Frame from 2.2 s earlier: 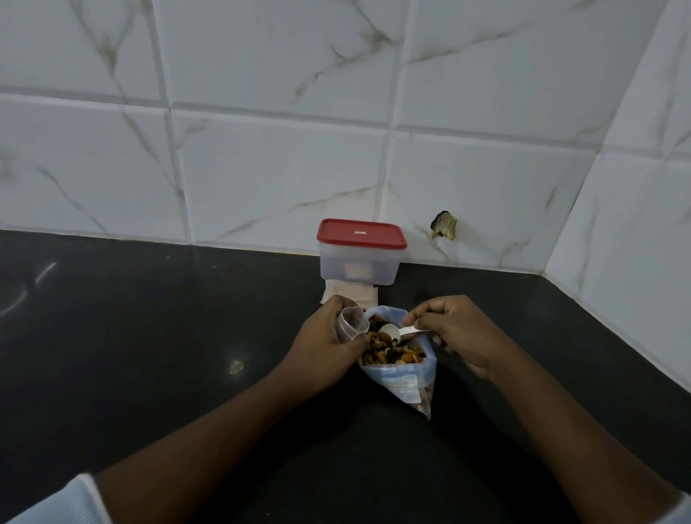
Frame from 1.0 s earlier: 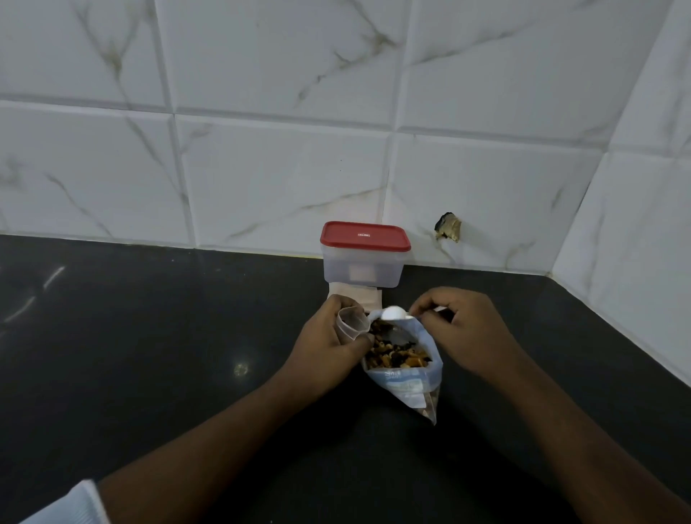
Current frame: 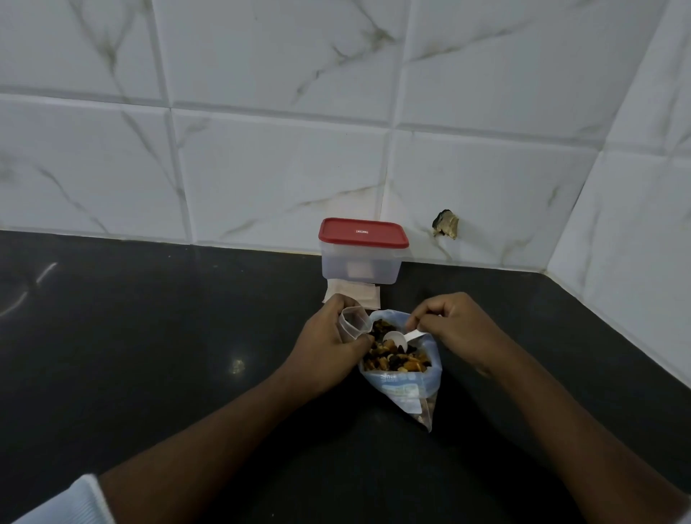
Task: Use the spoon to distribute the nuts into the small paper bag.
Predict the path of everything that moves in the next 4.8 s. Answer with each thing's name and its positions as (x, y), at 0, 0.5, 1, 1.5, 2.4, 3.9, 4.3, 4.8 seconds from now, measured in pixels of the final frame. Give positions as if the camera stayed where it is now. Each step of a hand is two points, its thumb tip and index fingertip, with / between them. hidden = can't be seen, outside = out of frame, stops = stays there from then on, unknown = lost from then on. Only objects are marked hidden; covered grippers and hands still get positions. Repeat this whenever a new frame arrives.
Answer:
white plastic spoon: (404, 338) (411, 323) (365, 325) (413, 330) (412, 331) (365, 320) (378, 300) (417, 331)
right hand: (421, 318)/(407, 329) (432, 315)/(418, 317) (391, 324)/(372, 319) (427, 319)/(414, 324) (428, 318)/(417, 319) (393, 325)/(375, 314) (410, 311)/(393, 303) (436, 317)/(429, 318)

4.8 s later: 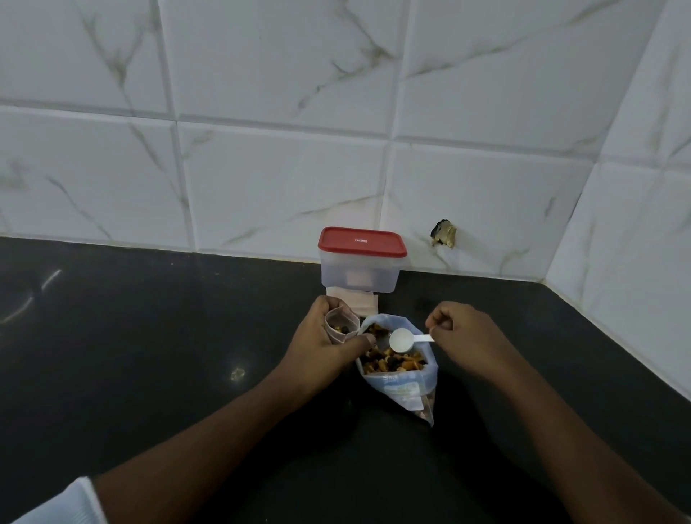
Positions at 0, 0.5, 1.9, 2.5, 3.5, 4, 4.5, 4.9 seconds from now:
white plastic spoon: (413, 339) (401, 348) stops
small translucent paper bag: (341, 325) (340, 329) (328, 376) (359, 328) (363, 331) (363, 333) (367, 328) (368, 331)
left hand: (369, 336)/(354, 312) (326, 287)/(354, 324) (311, 268)/(351, 313) (360, 307)/(364, 307) (360, 303)/(368, 308) (364, 305)/(370, 311) (351, 300)/(360, 306) (354, 301)/(365, 310)
right hand: (432, 325)/(426, 326) (345, 349)/(339, 350) (347, 373)/(347, 383) (390, 307)/(390, 285) (392, 305)/(387, 316) (387, 306)/(382, 319) (394, 303)/(389, 317) (389, 305)/(380, 311)

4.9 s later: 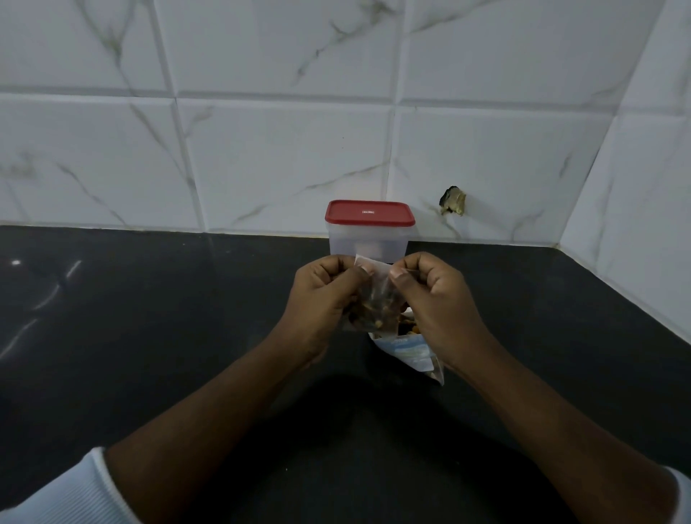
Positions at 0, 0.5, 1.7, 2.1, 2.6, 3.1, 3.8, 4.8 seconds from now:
small translucent paper bag: (377, 296) (375, 296) (374, 296) (373, 299) (372, 295) (375, 297) (373, 299) (364, 290)
left hand: (362, 267)/(372, 275) (358, 269)/(368, 276) (361, 271)/(372, 277) (370, 278)/(378, 277) (367, 273)/(375, 274) (365, 273)/(373, 272) (376, 278)/(379, 274) (340, 260)/(341, 269)

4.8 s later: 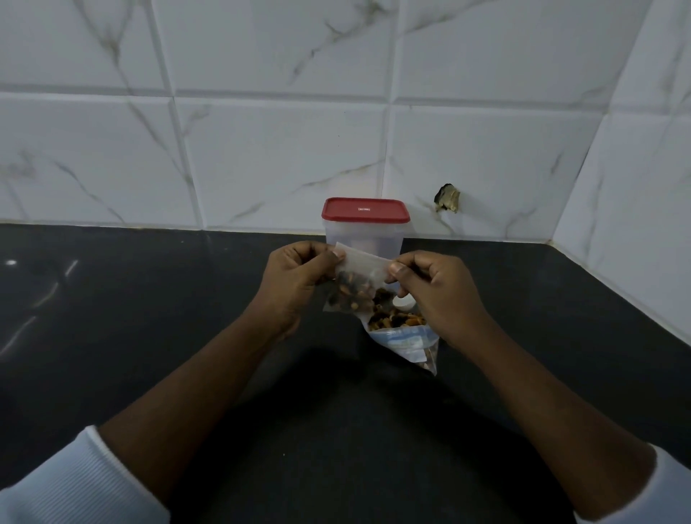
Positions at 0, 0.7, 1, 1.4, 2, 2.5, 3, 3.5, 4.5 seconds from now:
small translucent paper bag: (357, 281) (268, 275) (266, 277) (270, 278) (259, 283) stops
small translucent paper bag: hidden (356, 268) (356, 268) (356, 268) (356, 268) (346, 225) (382, 258) (359, 247) (374, 276)
left hand: (335, 255)/(337, 264) (258, 257)/(250, 254) (266, 268)/(237, 246) (272, 266)/(236, 249) (339, 282)/(337, 229) (319, 237)/(313, 205) (355, 256)/(347, 230) (369, 264)/(356, 235) (382, 276)/(365, 249)
right hand: (396, 266)/(389, 272) (392, 275)/(383, 277) (386, 283)/(378, 285) (385, 284)/(377, 287) (386, 287)/(376, 291) (386, 285)/(376, 282) (386, 273)/(389, 255) (382, 273)/(382, 263) (394, 272)/(386, 259)

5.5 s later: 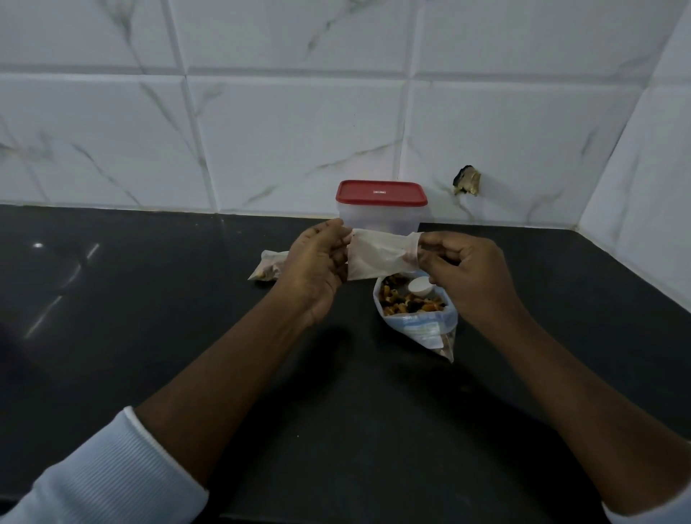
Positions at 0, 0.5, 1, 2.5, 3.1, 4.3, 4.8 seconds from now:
white plastic spoon: (424, 285) (424, 285) (424, 285) (424, 285) (424, 285) (405, 282) (429, 281)
small translucent paper bag: (382, 253) (380, 257) (382, 257) (384, 261) (358, 251) (354, 257) (357, 261)
left hand: (349, 233)/(346, 227) (344, 239)/(334, 211) (339, 230)/(330, 215) (383, 281)/(385, 239) (382, 264)/(363, 234) (380, 271)/(363, 244) (377, 279)/(368, 245)
right hand: (415, 253)/(411, 234) (416, 253)/(411, 236) (416, 253)/(413, 236) (408, 257)/(401, 241) (445, 262)/(442, 238) (423, 284)/(408, 281) (442, 276)/(427, 280)

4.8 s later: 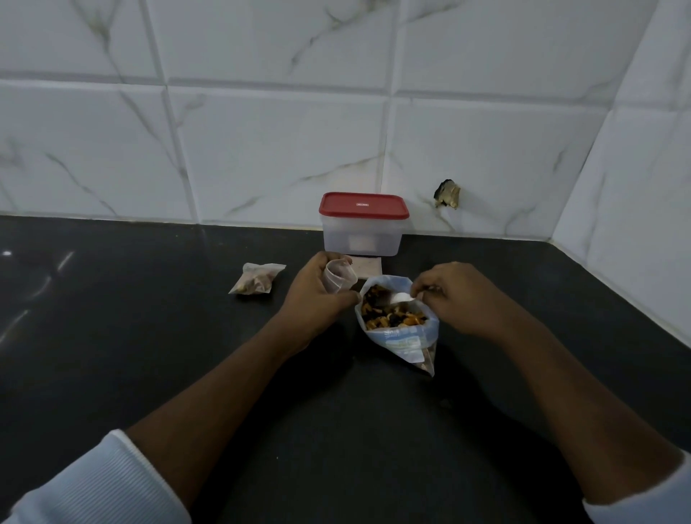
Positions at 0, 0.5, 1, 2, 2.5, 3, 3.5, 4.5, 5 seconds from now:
white plastic spoon: (408, 298) (406, 301) (403, 300) (391, 286) (402, 293) (402, 298) (406, 285) (390, 289) (380, 291)
left hand: (359, 293)/(350, 258) (367, 301)/(360, 267) (361, 301)/(357, 270) (358, 293)/(353, 274) (357, 285)/(352, 270) (363, 295)/(360, 273) (366, 298)/(362, 275) (365, 274)/(359, 266) (362, 293)/(357, 277)
right hand: (423, 289)/(409, 293) (421, 293)/(413, 295) (419, 292)/(412, 295) (416, 285)/(399, 283) (418, 293)/(403, 293) (419, 290)/(406, 294) (424, 285)/(413, 286) (411, 291)/(393, 288) (400, 299)/(384, 293)

